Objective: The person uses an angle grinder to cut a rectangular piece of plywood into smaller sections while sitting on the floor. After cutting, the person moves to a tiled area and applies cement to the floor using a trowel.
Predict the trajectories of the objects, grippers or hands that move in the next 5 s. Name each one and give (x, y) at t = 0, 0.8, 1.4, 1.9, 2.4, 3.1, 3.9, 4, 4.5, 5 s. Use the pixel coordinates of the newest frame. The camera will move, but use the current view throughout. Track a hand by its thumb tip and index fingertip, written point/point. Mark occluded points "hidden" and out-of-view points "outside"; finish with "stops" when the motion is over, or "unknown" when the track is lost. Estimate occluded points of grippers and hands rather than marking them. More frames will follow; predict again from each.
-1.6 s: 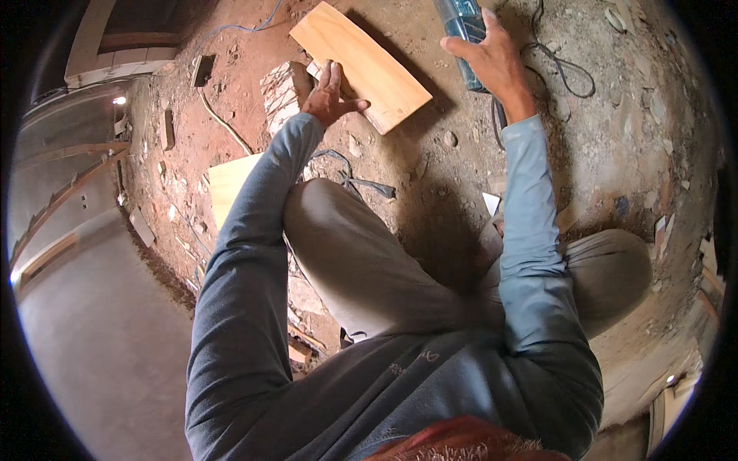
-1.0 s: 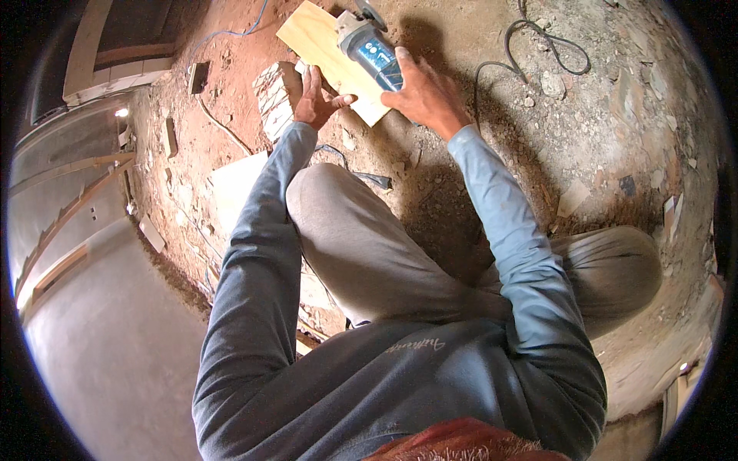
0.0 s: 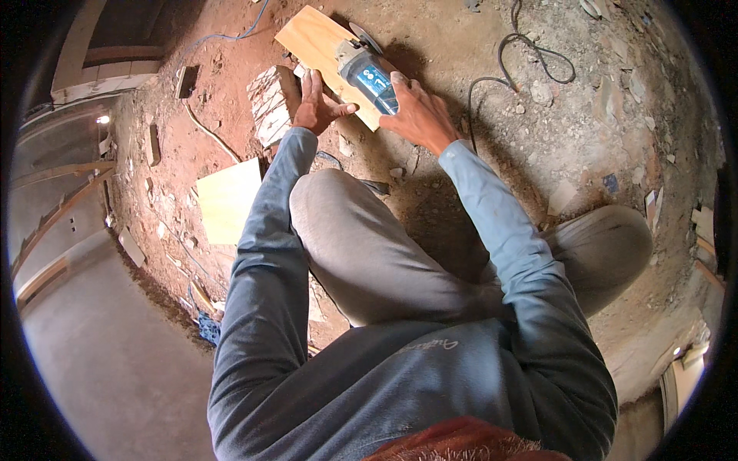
long wood-grain tile: (327, 62) (332, 62) (334, 63) (335, 63) (337, 63) (335, 64) (219, 102) (219, 102) (219, 102) (337, 63)
blue angle grinder: (369, 77) (381, 88) (390, 94) (399, 103) (409, 113) (408, 110) (341, 60) (311, 78) (286, 100) outside
left hand: (357, 112)/(313, 70) (356, 111)/(314, 71) (356, 112)/(312, 71) (356, 111)/(313, 70) (355, 110)/(312, 72) (354, 110)/(313, 69) (294, 63)/(380, 50) (267, 78)/(364, 51) (245, 87)/(322, 51) (366, 100)/(374, 114)
right hand: (388, 119)/(401, 76) (399, 131)/(412, 83) (406, 144)/(422, 93) (417, 151)/(430, 102) (427, 160)/(441, 112) (427, 161)/(444, 109) (377, 98)/(350, 77) (361, 112)/(330, 100) (314, 147)/(310, 107) (478, 10)/outside

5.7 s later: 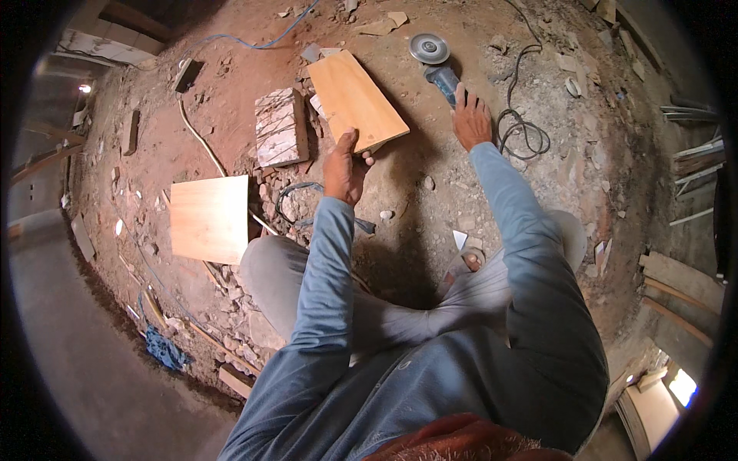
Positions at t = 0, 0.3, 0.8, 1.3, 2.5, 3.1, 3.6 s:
long wood-grain tile: (355, 99) (320, 70) outside (129, 324) hidden hidden hidden
blue angle grinder: (442, 76) (446, 79) (457, 89) stops
left hand: (349, 128)/(358, 129) (326, 117)/(337, 115) (201, 172)/(250, 143) (171, 337)/(177, 339) outside outside outside
right hand: (456, 110)/(463, 85) (448, 105)/(472, 87) (515, 171)/(534, 155) (564, 374)/(571, 357) (595, 285)/(584, 285) (673, 92)/(678, 106) (503, 153)/(524, 158)

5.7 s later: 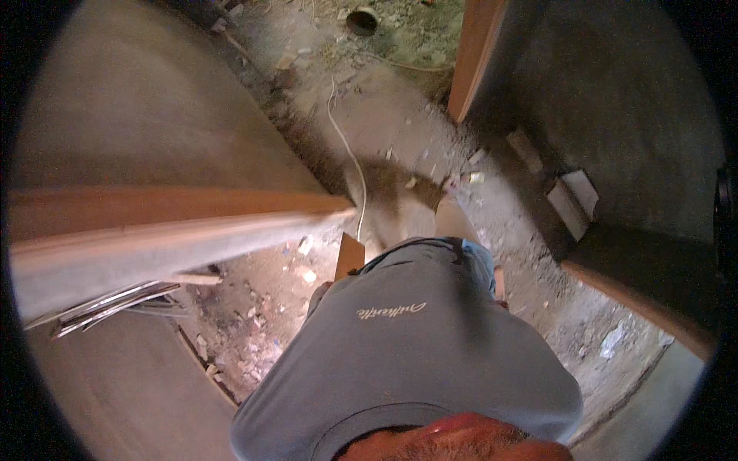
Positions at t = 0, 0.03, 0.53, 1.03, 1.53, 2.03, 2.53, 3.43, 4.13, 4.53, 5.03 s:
long wood-grain tile: (349, 256) (352, 257) (330, 165) (315, 92) outside outside outside outside (633, 20) (642, 48) (641, 56)
left hand: (342, 283)/(337, 291) (343, 278)/(339, 286) (347, 197)/(342, 210) (308, 98)/(301, 108) outside outside outside outside (633, 11)/(629, 11) (640, 38)/(638, 39) (637, 43)/(636, 44)
right hand: (487, 295)/(487, 294) (493, 281)/(493, 280) (497, 141)/(499, 140) (455, 109)/(456, 112) (436, 18)/(438, 22) outside outside (584, 9)/(588, 13) (585, 88)/(583, 91) (589, 61)/(586, 62) (613, 55)/(610, 58)

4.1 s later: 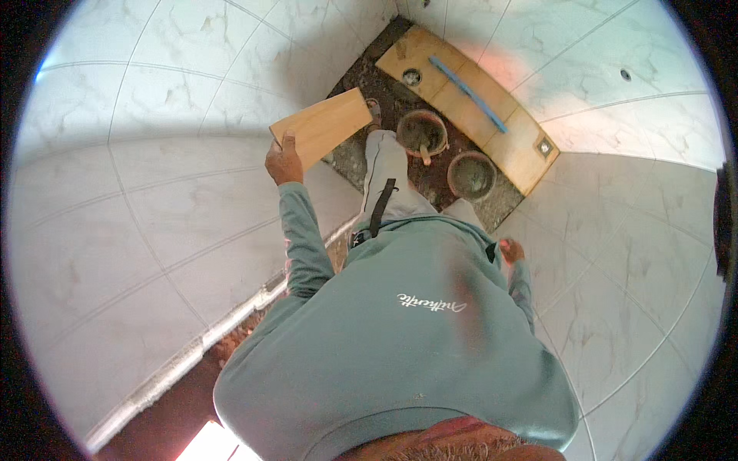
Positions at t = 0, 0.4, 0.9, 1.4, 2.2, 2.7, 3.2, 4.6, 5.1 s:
long wood-grain tile: (323, 127) (335, 53) (339, 43) (363, 40) (388, 42) (392, 45) (391, 45) (389, 51) (390, 51)
left hand: (297, 131)/(297, 134) (313, 62)/(315, 64) (318, 61)/(319, 61) (339, 55)/(339, 57) (364, 59)/(366, 58) (372, 63)/(374, 61) (379, 61)/(381, 59) (382, 64)/(383, 69) (382, 64)/(383, 69)
right hand: (504, 248)/(505, 246) (457, 229)/(457, 232) (418, 165)/(422, 167) (389, 202)/(391, 205) (481, 160)/(480, 161) (481, 163)/(486, 166) (477, 171)/(479, 174) (474, 161)/(476, 165) (476, 162)/(478, 166)

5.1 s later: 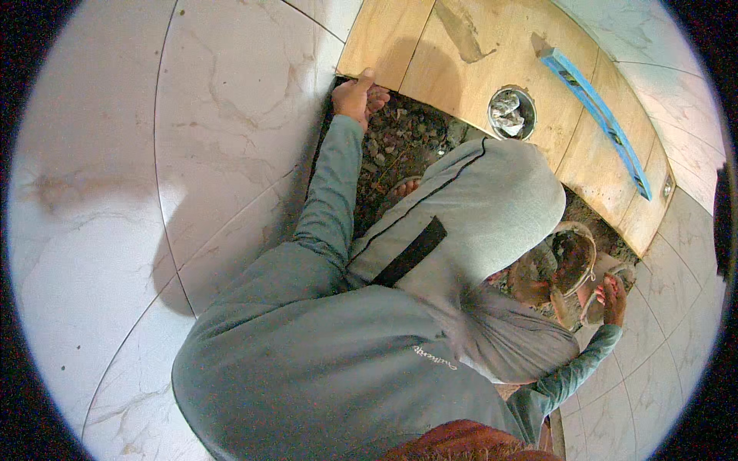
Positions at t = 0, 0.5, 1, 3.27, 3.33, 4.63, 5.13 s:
long wood-grain tile: (386, 31) (395, 11) (394, 11) (586, 78) stops
wooden-handled trowel: (556, 293) (556, 293) (556, 293) (595, 253) (595, 264) (519, 267) (536, 274)
cement bucket with handle: (555, 263) (555, 263) (555, 263) (555, 263) (555, 263) (570, 282) (591, 281)
left hand: (369, 72)/(374, 82) (371, 72)/(375, 82) (365, 72)/(370, 78) (535, 160)/(517, 158) (540, 184)/(530, 175) (528, 253)/(541, 214) (542, 235)/(548, 213)
right hand: (608, 280)/(606, 276) (607, 281)/(605, 277) (606, 286)/(605, 280) (586, 284)/(596, 278) (587, 292)/(597, 285) (503, 274)/(515, 267) (522, 281)/(521, 275)

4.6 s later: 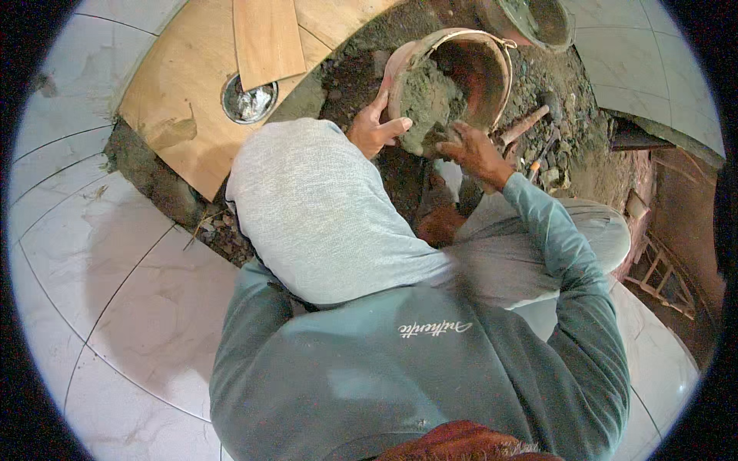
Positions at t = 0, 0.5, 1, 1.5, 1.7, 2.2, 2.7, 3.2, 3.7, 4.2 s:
wooden-handled trowel: (439, 133) (448, 123) (517, 115) (278, 75) (164, 142) (134, 151) (134, 125) (120, 101) (128, 99) (141, 102)
cement bucket with handle: (447, 92) (435, 65) (316, 106) stops
left hand: (414, 123)/(391, 80) (399, 95)/(393, 71) (270, 220)/(267, 223) (251, 217)/(225, 224) (254, 213)/(231, 220) (253, 213)/(230, 222) (258, 214)/(227, 222) stops
right hand: (444, 152)/(451, 130) (454, 140)/(454, 133) (522, 133)/(527, 113) (312, 94)/(308, 76) (180, 148)/(185, 143) (140, 144)/(146, 142) (148, 118)/(140, 108) (143, 87)/(135, 87) (155, 97)/(141, 98) (175, 101)/(160, 100)

